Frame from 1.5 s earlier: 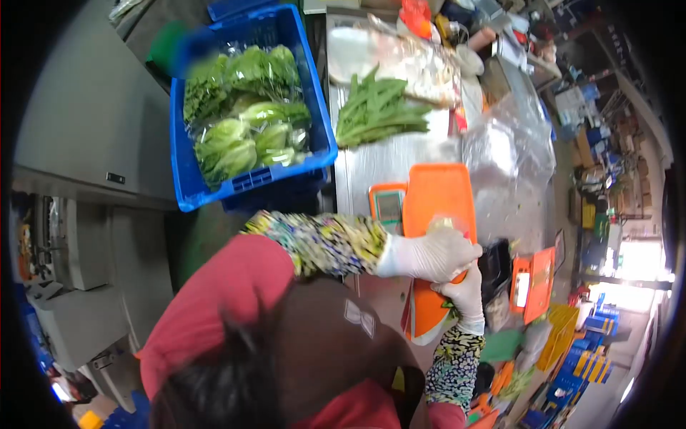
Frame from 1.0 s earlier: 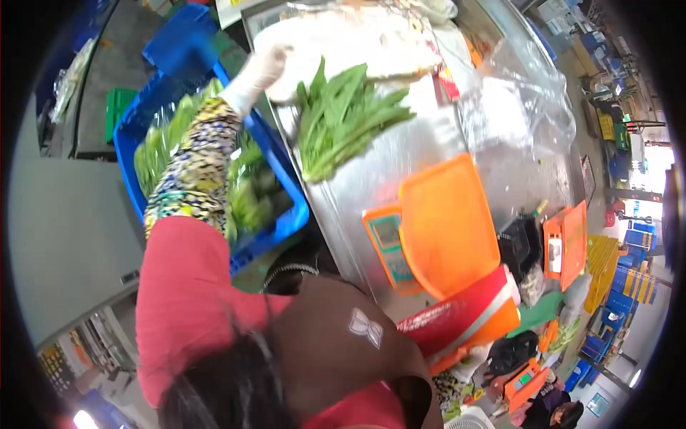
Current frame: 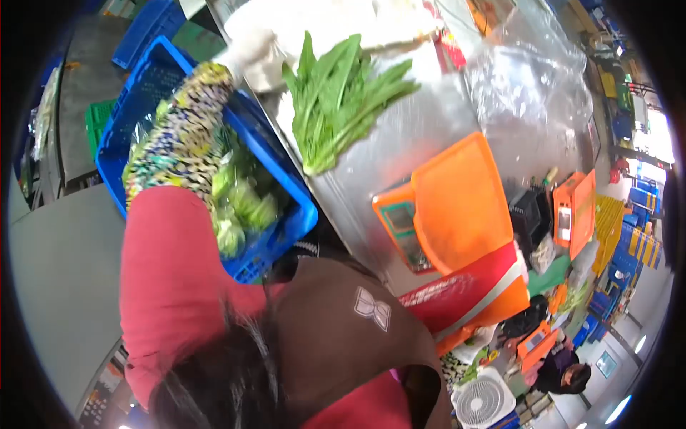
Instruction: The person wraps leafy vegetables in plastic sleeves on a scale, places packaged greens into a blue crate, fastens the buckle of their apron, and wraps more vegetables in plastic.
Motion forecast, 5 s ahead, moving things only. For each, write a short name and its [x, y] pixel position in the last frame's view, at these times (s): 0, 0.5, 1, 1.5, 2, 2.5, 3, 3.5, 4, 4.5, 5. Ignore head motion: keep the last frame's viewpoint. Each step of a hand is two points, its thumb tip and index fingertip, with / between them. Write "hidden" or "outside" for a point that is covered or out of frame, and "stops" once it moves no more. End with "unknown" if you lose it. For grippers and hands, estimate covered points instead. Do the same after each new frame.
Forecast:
lettuce rolled in red and orange sheet: hidden hidden hidden [459, 387] [455, 384] [454, 395] [457, 395] [438, 392] [456, 382] [457, 370] [452, 364]
clear plastic sleeve: [322, 27] [400, 112] [492, 277] [473, 240] [484, 231] [481, 246] [509, 346] [477, 248] [458, 221] [467, 229] [479, 227]

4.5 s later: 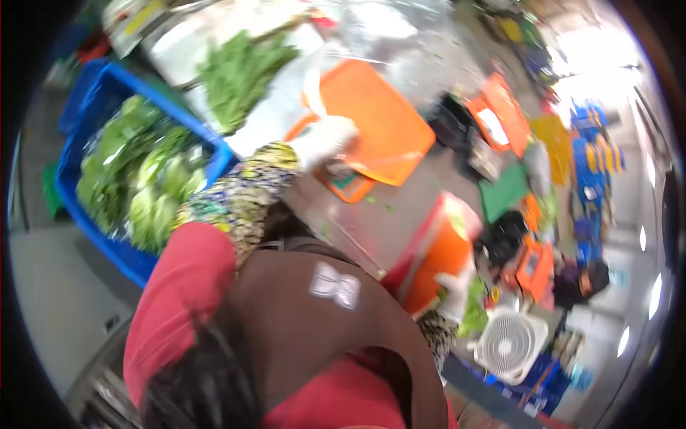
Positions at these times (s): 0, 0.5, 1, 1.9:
lettuce rolled in red and orange sheet: [434, 255] [419, 241] [415, 207] [423, 216]
left hand: [349, 143]/[345, 143] [364, 144]/[359, 143] [365, 145]/[361, 146] [374, 151]/[373, 151]
right hand: [438, 277]/[455, 235] [418, 260]/[441, 208] [420, 209]/[438, 162] [433, 221]/[434, 178]

